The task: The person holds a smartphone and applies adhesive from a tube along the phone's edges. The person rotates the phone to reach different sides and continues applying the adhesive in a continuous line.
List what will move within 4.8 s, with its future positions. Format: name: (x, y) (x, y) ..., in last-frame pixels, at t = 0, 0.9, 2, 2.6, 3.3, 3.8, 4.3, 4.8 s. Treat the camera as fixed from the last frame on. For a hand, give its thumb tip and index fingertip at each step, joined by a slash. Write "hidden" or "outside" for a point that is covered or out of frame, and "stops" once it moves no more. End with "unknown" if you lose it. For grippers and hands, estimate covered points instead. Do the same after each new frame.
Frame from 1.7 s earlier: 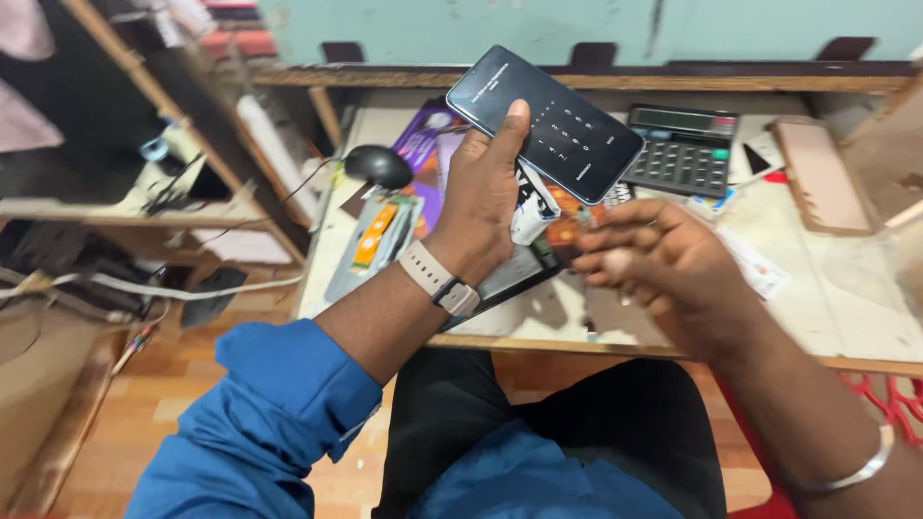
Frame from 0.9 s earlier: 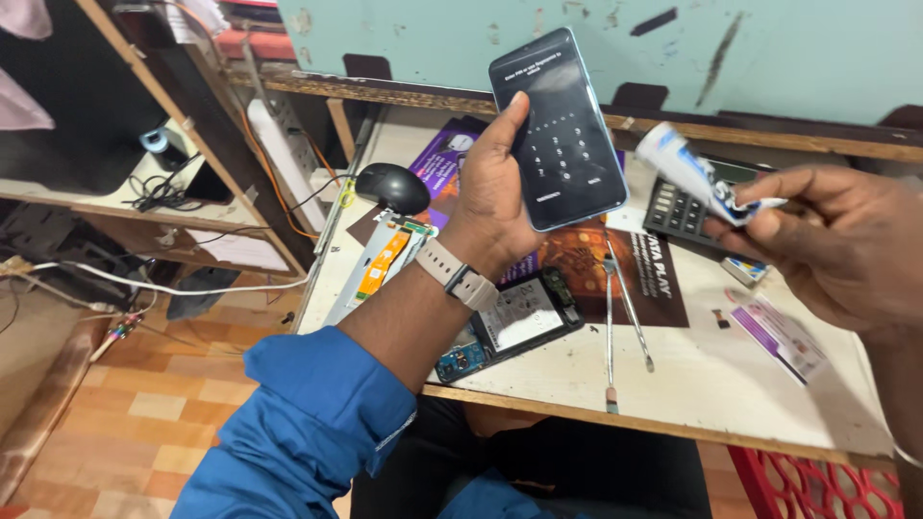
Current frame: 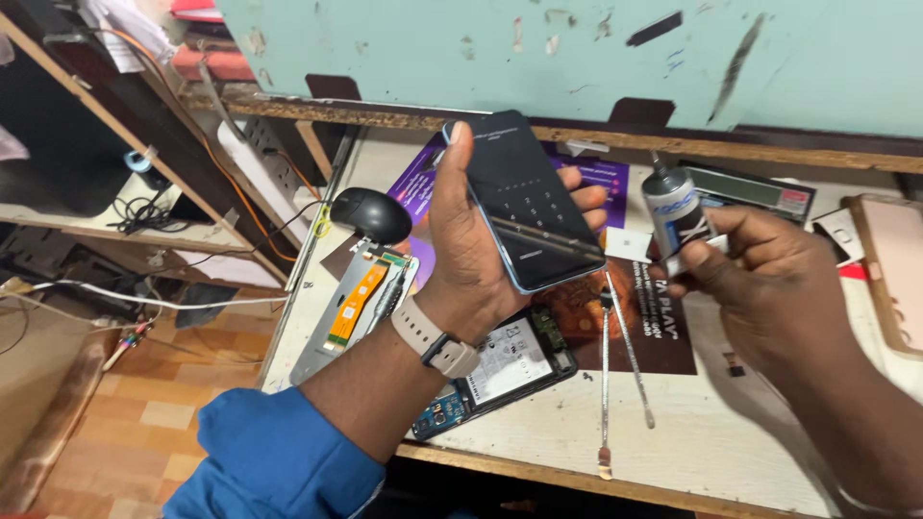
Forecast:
blue smartphone: (525, 202) (533, 208) (575, 243) (562, 243) (558, 230) (560, 224) (587, 206) (611, 203)
white adhesive tube: (678, 219) (683, 235) (662, 233) (652, 238) (710, 207) (711, 210) (746, 234) (760, 248)
left hand: (447, 132)/(555, 159) (458, 139)/(560, 162) (576, 224)/(581, 213) (576, 237)/(567, 245) (552, 190)/(540, 221) (539, 157)/(536, 207) (504, 155)/(517, 125) (516, 176)/(527, 144)
right hand: (688, 249)/(674, 230) (692, 257)/(677, 246) (682, 255)/(681, 222) (701, 248)/(686, 225) (731, 232)/(725, 206) (730, 229)/(712, 207) (706, 241)/(705, 230) (688, 269)/(717, 252)

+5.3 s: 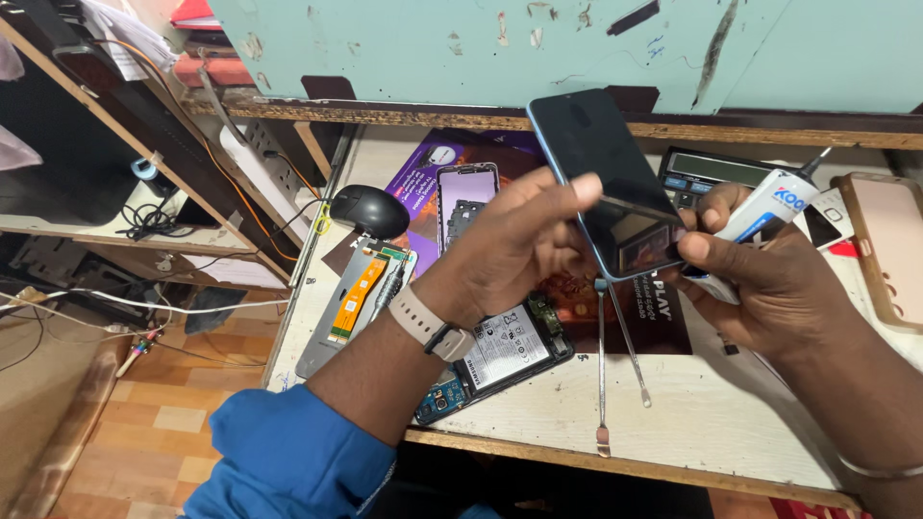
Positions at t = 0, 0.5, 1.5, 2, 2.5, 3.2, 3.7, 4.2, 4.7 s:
blue smartphone: (606, 185) (581, 192) (591, 198) (591, 202) (585, 204) stops
white adhesive tube: (757, 221) (748, 238) (729, 241) (726, 243) (707, 248) (698, 250) stops
left hand: (586, 187)/(608, 199) (598, 221)/(610, 152) (622, 282)/(654, 199) (609, 266)/(646, 197) (615, 272)/(642, 199) (625, 261)/(636, 192) (629, 261)/(635, 194) (634, 273)/(638, 192) (633, 273)/(640, 199)
right hand: (693, 238)/(716, 229) (692, 268)/(703, 232) (688, 267)/(675, 215) (682, 267)/(674, 222) (667, 279)/(650, 214) (668, 270)/(639, 233) (668, 266)/(646, 247) (665, 277)/(632, 226) (665, 270)/(637, 228)

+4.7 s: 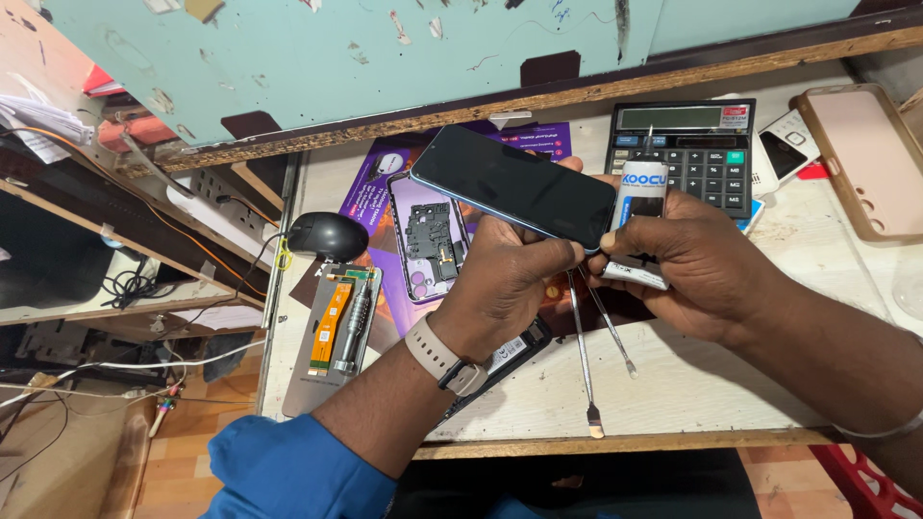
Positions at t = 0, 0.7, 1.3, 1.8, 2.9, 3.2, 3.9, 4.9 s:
blue smartphone: (513, 186) (457, 163) (402, 158) (404, 161) (409, 160) stops
white adhesive tube: (639, 216) (644, 184) (622, 153) (602, 182) (608, 183) (606, 182) (610, 178) (616, 161)
left hand: (575, 251)/(573, 172) (511, 215)/(506, 136) (455, 190)/(460, 123) (460, 184)/(478, 155) (465, 189)/(463, 127) (464, 190)/(464, 124) (469, 189)/(472, 126) (469, 193)/(474, 125)
right hand: (611, 240)/(581, 200) (630, 236)/(619, 157) (647, 190)/(626, 148) (633, 212)/(634, 173) (636, 197)/(637, 171) (636, 195)/(639, 172) (639, 191)/(639, 167) (642, 179)/(646, 162)

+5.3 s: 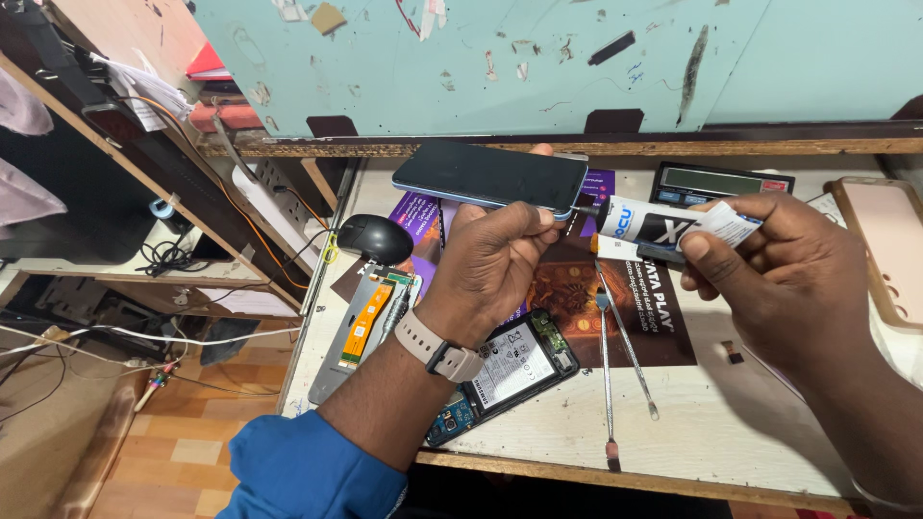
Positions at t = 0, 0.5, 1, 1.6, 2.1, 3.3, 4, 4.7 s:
blue smartphone: (490, 177) (488, 173) (506, 181) (563, 212) (563, 211) (578, 198) (534, 185) (551, 195)
white adhesive tube: (666, 228) (665, 231) (721, 198) (710, 223) (701, 238) (749, 196) (632, 189) (601, 235)
left hand: (538, 214)/(540, 160) (538, 214)/(537, 154) (566, 236)/(564, 156) (615, 283)/(620, 200) (608, 280)/(617, 210) (522, 209)/(497, 133) (512, 201)/(465, 162) (518, 205)/(471, 167)
right hand: (695, 242)/(696, 221) (693, 247)/(700, 226) (702, 246)/(695, 184) (669, 243)/(659, 225) (629, 294)/(647, 223) (699, 240)/(709, 207) (657, 223)/(693, 182) (622, 273)/(661, 240)

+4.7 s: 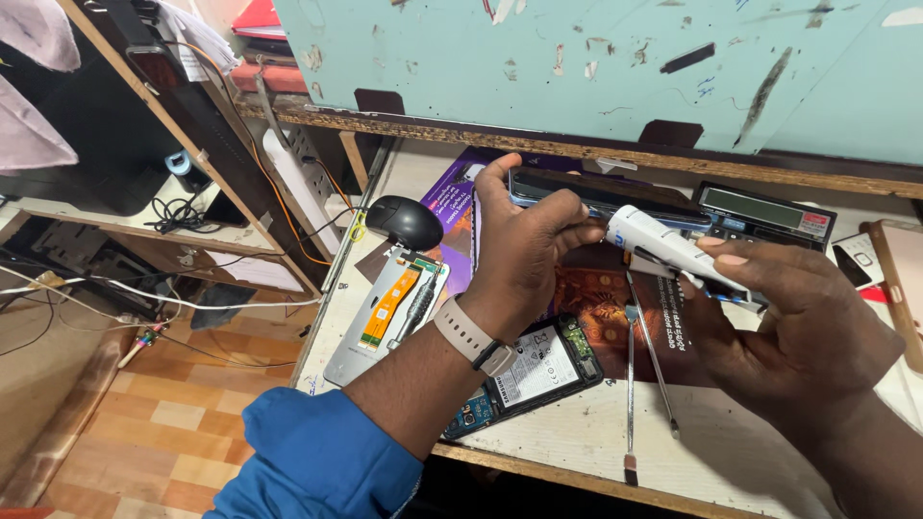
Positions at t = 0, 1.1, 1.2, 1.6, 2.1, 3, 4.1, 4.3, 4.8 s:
blue smartphone: (606, 199) (606, 196) (605, 197) (601, 192) (596, 188) (582, 180) (576, 176) (574, 174) (597, 195)
white adhesive tube: (666, 247) (671, 249) (672, 249) (680, 245) (692, 241) (728, 235) (745, 232) (749, 230) (783, 224)
left hand: (574, 205)/(519, 159) (572, 206)/(519, 160) (570, 205)/(518, 159) (566, 198)/(509, 155) (558, 194)/(504, 153) (547, 186)/(493, 149) (538, 180)/(483, 147) (538, 180)/(483, 148) (571, 202)/(514, 141)
right hand: (682, 289)/(737, 260) (685, 290)/(736, 272) (687, 295)/(737, 274) (699, 287)/(741, 269) (713, 280)/(752, 265) (736, 263)/(784, 248) (753, 265)/(808, 243) (754, 263)/(807, 241) (794, 263)/(852, 239)

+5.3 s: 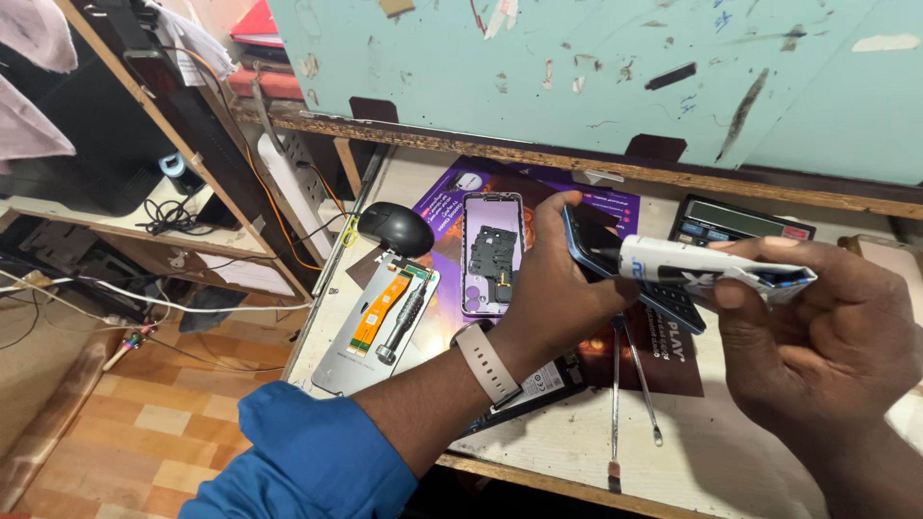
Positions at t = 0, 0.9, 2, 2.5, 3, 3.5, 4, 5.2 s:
blue smartphone: (613, 257) (599, 248) (634, 246) (646, 239) (649, 255) (655, 260) (665, 220) (657, 222)
white adhesive tube: (699, 268) (683, 271) (738, 266) (754, 256) (760, 258) (763, 260) (905, 202) (702, 279)
left hand: (653, 282)/(572, 192) (639, 279)/(568, 188) (617, 270)/(586, 171) (608, 234)/(600, 162) (573, 235)/(614, 193) (576, 239)/(615, 204) (558, 228)/(590, 183) (567, 232)/(584, 195)
right hand: (730, 293)/(787, 243) (713, 294)/(757, 249) (674, 323)/(688, 238) (692, 320)/(692, 258) (699, 333)/(703, 260) (715, 333)/(715, 262) (833, 232)/(888, 158) (715, 297)/(747, 265)

